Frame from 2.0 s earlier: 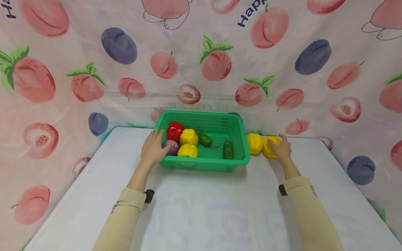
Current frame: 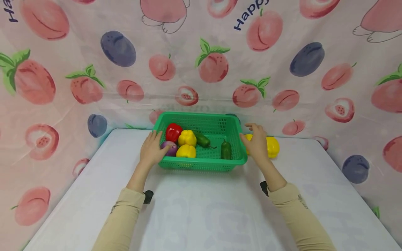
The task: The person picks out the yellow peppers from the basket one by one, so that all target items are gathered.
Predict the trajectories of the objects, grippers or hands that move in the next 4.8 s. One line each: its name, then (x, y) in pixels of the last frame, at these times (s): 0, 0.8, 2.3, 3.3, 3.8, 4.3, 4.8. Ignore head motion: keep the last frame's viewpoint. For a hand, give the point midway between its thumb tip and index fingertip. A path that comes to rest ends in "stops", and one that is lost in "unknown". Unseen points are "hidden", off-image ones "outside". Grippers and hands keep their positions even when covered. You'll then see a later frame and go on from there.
right hand: (243, 129) (219, 130) (189, 131) (181, 132) (181, 136) (182, 136) (183, 131)

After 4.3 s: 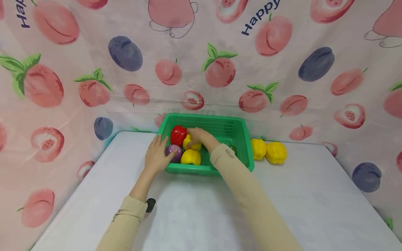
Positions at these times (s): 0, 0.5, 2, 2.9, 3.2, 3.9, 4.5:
yellow bell pepper: (192, 142) (192, 139) (201, 130) (208, 126) (210, 128) (218, 137) (230, 144)
right hand: (187, 139) (189, 135) (199, 123) (208, 120) (211, 123) (223, 136) (235, 143)

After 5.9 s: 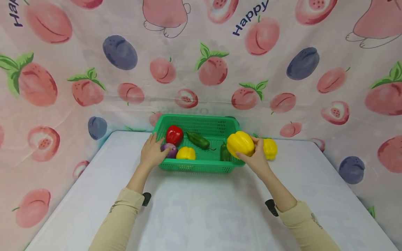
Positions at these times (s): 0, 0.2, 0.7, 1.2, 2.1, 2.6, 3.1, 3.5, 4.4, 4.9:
yellow bell pepper: (241, 144) (245, 146) (251, 147) (257, 148) (260, 152) (258, 155) (255, 158) stops
right hand: (245, 144) (249, 144) (254, 146) (260, 148) (263, 153) (261, 157) (258, 160) stops

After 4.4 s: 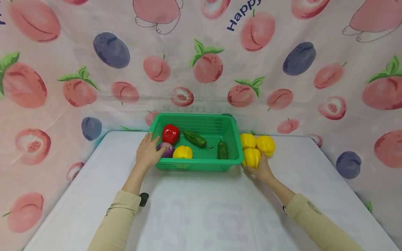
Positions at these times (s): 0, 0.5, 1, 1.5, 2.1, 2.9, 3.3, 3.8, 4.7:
right hand: (254, 158) (253, 157) (252, 156) (253, 155) (257, 152) (260, 146) (258, 143) (247, 139) (220, 136)

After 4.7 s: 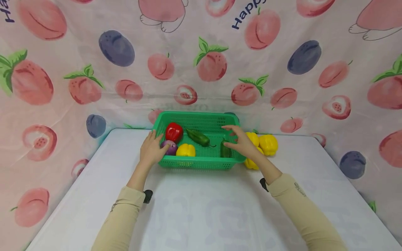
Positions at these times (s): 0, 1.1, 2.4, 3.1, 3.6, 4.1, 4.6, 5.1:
yellow bell pepper: (186, 151) (186, 151) (186, 151) (187, 152) (191, 150) (195, 147) (199, 144) (202, 138)
right hand: (224, 135) (200, 141) (186, 151) (186, 153) (191, 151) (196, 147) (199, 143) (203, 139)

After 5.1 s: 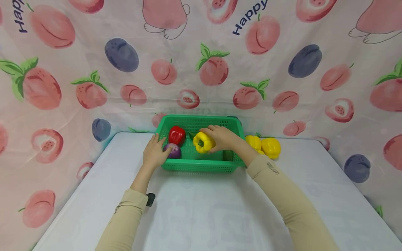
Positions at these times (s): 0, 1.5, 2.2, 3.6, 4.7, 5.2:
yellow bell pepper: (203, 142) (213, 139) (227, 143) (255, 149) (271, 152) (276, 154)
right hand: (205, 142) (213, 138) (225, 139) (254, 143) (270, 147) (277, 147)

